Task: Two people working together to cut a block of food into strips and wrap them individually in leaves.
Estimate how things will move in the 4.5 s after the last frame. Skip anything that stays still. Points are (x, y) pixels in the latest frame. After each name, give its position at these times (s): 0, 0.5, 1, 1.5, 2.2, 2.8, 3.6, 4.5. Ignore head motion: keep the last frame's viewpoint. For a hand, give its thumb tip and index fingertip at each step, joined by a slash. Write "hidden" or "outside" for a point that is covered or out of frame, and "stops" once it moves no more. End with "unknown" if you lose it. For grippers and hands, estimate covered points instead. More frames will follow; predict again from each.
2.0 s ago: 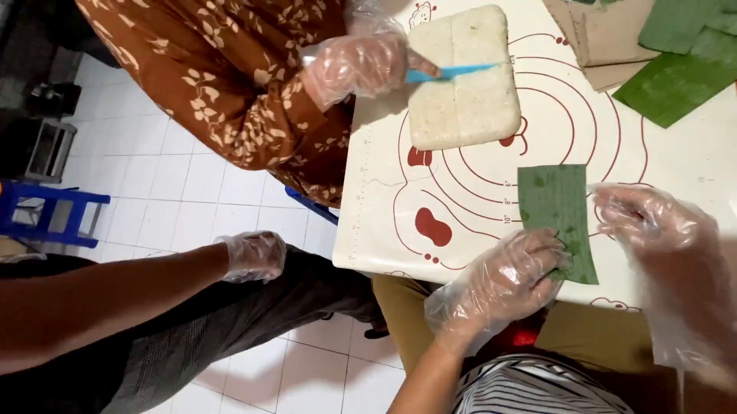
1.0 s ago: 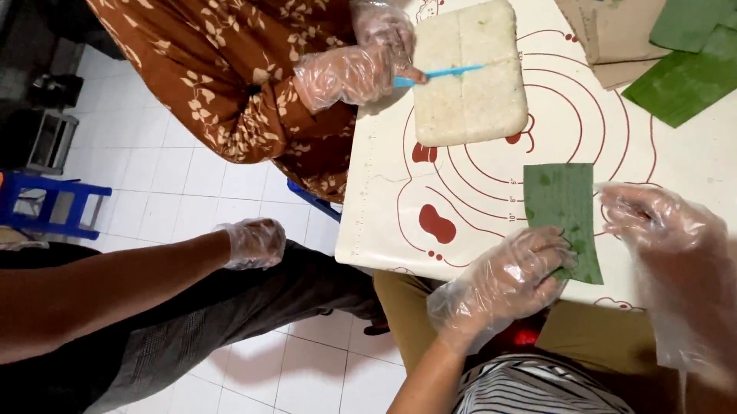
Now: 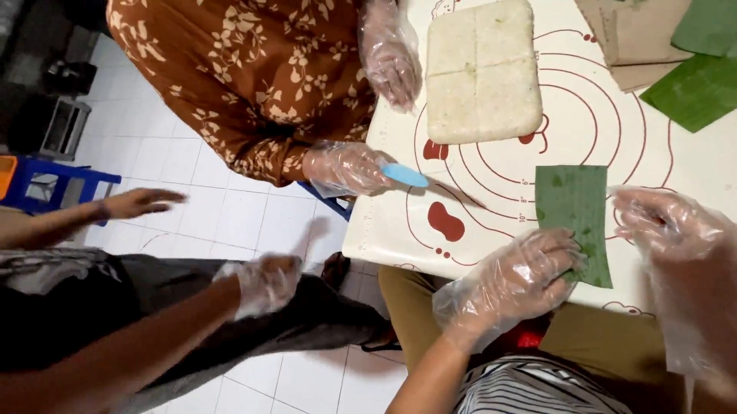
right hand: (628, 214)/(619, 197) (625, 211)/(616, 200) (627, 212)/(614, 197) (620, 211)/(615, 197) (627, 237)/(629, 194) (624, 219)/(615, 201) (623, 217)/(621, 194) (622, 235)/(629, 197)

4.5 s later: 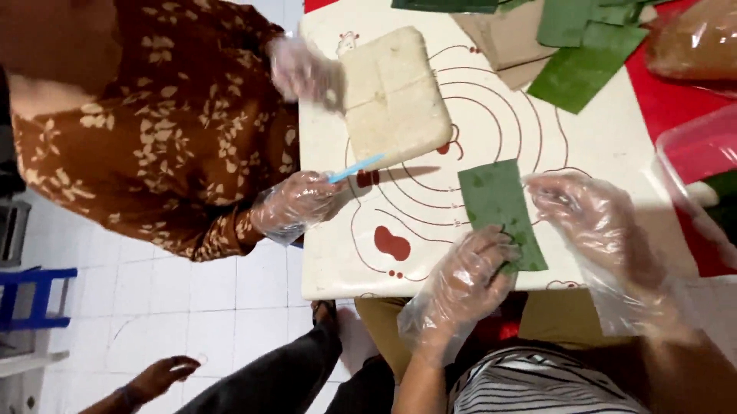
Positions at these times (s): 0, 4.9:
left hand: (510, 267)/(513, 253) (521, 256)/(527, 233)

